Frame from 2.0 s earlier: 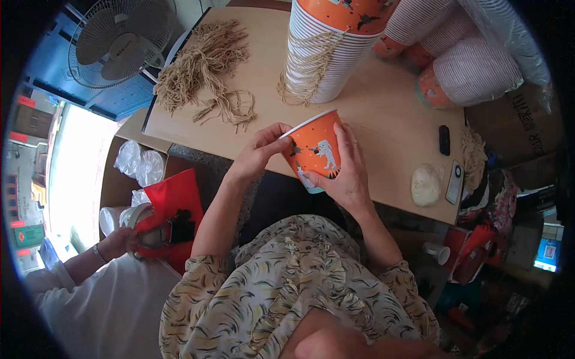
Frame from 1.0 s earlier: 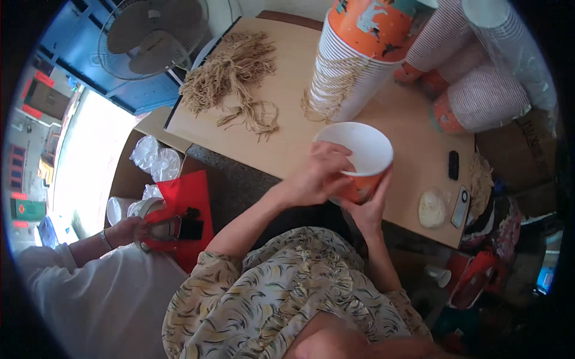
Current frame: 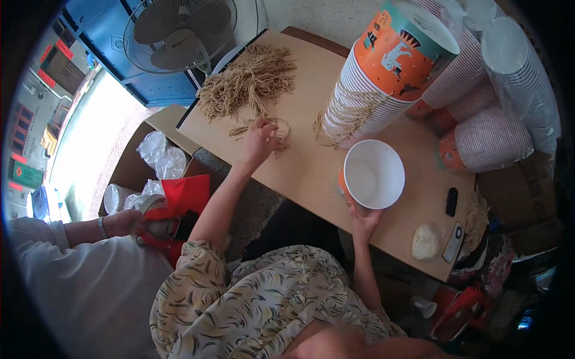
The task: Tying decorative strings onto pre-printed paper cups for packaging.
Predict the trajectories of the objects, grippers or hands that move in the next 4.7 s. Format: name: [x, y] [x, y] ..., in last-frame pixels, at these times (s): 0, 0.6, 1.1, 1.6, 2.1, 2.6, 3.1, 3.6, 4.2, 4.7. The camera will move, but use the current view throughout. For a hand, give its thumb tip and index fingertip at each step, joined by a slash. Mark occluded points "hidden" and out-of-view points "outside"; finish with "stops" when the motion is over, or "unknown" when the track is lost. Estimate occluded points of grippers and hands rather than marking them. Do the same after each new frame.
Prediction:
orange printed paper cup: [371, 177] [371, 175] [371, 175] [371, 175] [371, 175] [366, 178] [362, 195] [362, 195] [365, 193] [363, 183]
piece of tan twine: hidden [327, 218] [327, 247] [333, 245] [337, 245] [344, 237] [348, 234] [345, 233] [346, 233] [355, 235]
left hand: [278, 137]/[278, 130] [315, 208]/[314, 208] [338, 197]/[342, 196] [339, 222]/[341, 220] [342, 224]/[345, 222] [344, 207]/[349, 203] [334, 227]/[342, 225] [335, 229]/[343, 225] [338, 226]/[350, 225] [347, 216]/[359, 213]
right hand: [350, 202]/[379, 190] [345, 222]/[339, 212] [350, 233]/[344, 235] [343, 235]/[353, 219] [358, 229]/[355, 228] [382, 211]/[381, 215] [363, 221]/[365, 224] [360, 222]/[363, 224] [361, 222]/[361, 224] [366, 228]/[368, 223]

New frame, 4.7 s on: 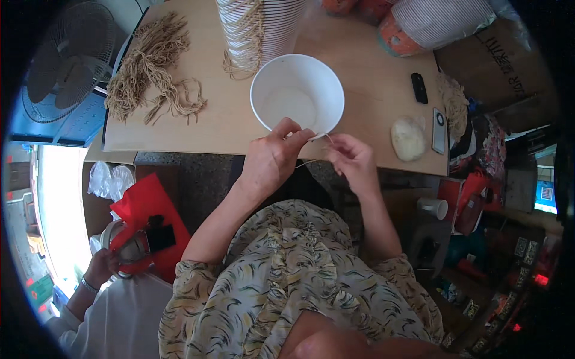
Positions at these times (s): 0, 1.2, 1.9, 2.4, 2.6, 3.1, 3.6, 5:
orange printed paper cup: [296, 97] [307, 84] [280, 83] stops
piece of tan twine: [318, 161] [314, 161] [317, 162] [328, 127] [331, 121] [335, 122] [323, 119] [309, 116]
left hand: [298, 143]/[309, 134] [298, 203]/[298, 196] [290, 123]/[302, 105] [324, 121]/[325, 123] [323, 118]/[321, 126] [326, 121]/[327, 126] [312, 119]/[313, 122] [301, 119]/[300, 111]
right hand: [327, 146]/[328, 140] [324, 124]/[320, 122] [323, 145]/[325, 150] [337, 127]/[335, 132] [348, 110]/[340, 114] [338, 128]/[342, 125] [335, 120]/[333, 119] [317, 113]/[312, 116]

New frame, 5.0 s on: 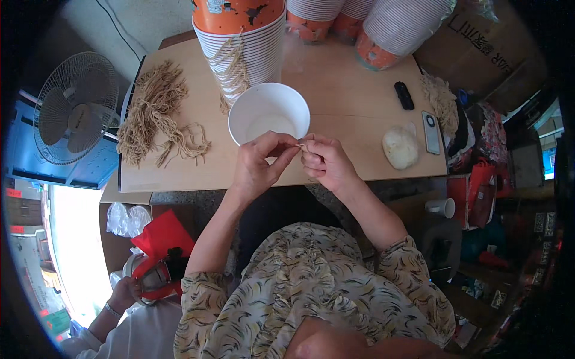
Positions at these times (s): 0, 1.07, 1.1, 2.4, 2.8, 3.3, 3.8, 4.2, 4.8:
piece of tan twine: [300, 145] [298, 143] [298, 142] [298, 148] [299, 149] [303, 149] [306, 148] [310, 157] [341, 124]
left hand: [293, 149]/[291, 142] [290, 148]/[291, 143] [291, 147]/[292, 143] [294, 150]/[294, 147] [294, 151]/[292, 150] [291, 152]/[294, 131] [300, 154]/[298, 147] [290, 157]/[289, 153] [272, 162]/[272, 151]
right hand: [307, 141]/[303, 145] [300, 150]/[303, 147] [300, 150]/[303, 147] [304, 146]/[299, 145] [303, 147]/[301, 147] [310, 139]/[309, 141] [312, 144]/[310, 145] [325, 159]/[329, 162] [368, 115]/[361, 121]

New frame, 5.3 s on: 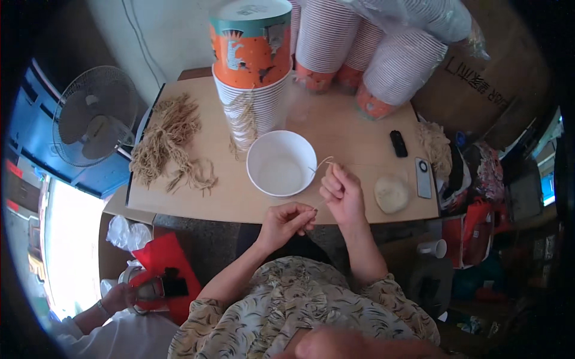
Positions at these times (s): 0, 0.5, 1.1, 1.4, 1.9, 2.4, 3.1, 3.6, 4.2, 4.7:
orange printed paper cup: [281, 164] [281, 164] [281, 164] [281, 164] [281, 164] [289, 172] [278, 192] stops
piece of tan twine: [328, 162] [331, 173] [311, 205] [311, 220] [340, 165] [282, 169] [279, 183] stops
left hand: [310, 211]/[313, 211] [278, 227]/[279, 227] [300, 232]/[300, 226] [300, 229]/[298, 226] [255, 186]/[257, 174] [259, 195]/[264, 178] [257, 231]/[262, 223] [258, 232]/[261, 225] [257, 231]/[264, 221] [257, 232]/[265, 222]
right hand: [340, 164]/[335, 172] [342, 174]/[336, 174] [304, 224]/[302, 219] [308, 229]/[309, 227] [351, 168]/[349, 168] [288, 166]/[289, 167] [285, 214]/[287, 213] [281, 215]/[284, 215] stops

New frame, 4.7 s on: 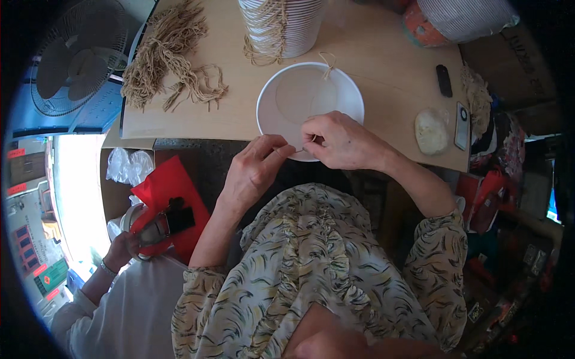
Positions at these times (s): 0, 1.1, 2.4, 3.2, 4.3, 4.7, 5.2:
orange printed paper cup: [309, 109] [311, 118] [315, 128] [306, 147] [278, 77] [285, 72] [292, 77]
piece of tan twine: [313, 101] [308, 77] [308, 86] hidden [303, 70] [311, 67] [295, 62]
left hand: [277, 161]/[289, 149] [295, 133]/[298, 121] [293, 122]/[297, 113] [297, 103]/[298, 104] [299, 128]/[290, 116] [299, 127]/[303, 112] [297, 125]/[302, 116]
right hand: [310, 145]/[312, 143] [326, 128]/[312, 120] [315, 119]/[299, 115] [307, 128]/[299, 112] [323, 112]/[319, 108] [324, 101]/[316, 93] [307, 134]/[317, 123]

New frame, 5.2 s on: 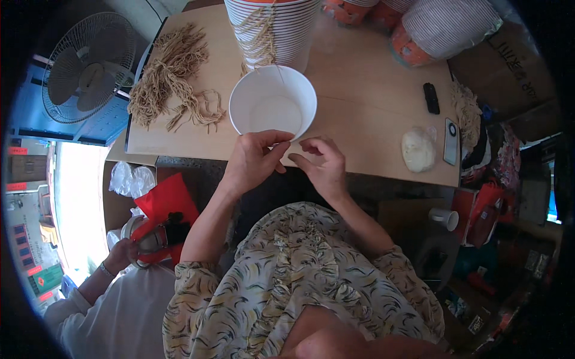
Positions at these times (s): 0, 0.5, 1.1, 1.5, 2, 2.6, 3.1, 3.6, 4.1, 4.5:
orange printed paper cup: [273, 106] [267, 106] [250, 102] stops
piece of tan twine: [284, 89] [274, 106] [272, 115] [280, 123] [282, 132] [295, 106] [303, 106] [307, 108] [304, 109] [299, 107]
left hand: [285, 146]/[291, 139] [286, 140]/[285, 139] [275, 140]/[271, 135] [284, 117]/[280, 114] [282, 112]/[284, 109] [285, 123]/[288, 125] [292, 133]/[293, 135] [289, 136]/[289, 137] [285, 138]/[287, 137] [285, 137]/[285, 133]
right hand: [296, 154]/[305, 144] [298, 151]/[298, 149] [305, 135]/[306, 129] [300, 136]/[300, 131] [289, 153]/[291, 148] [302, 114]/[303, 116] [311, 128]/[315, 129] [315, 129]/[314, 131] [308, 125]/[310, 127] [296, 120]/[296, 124]

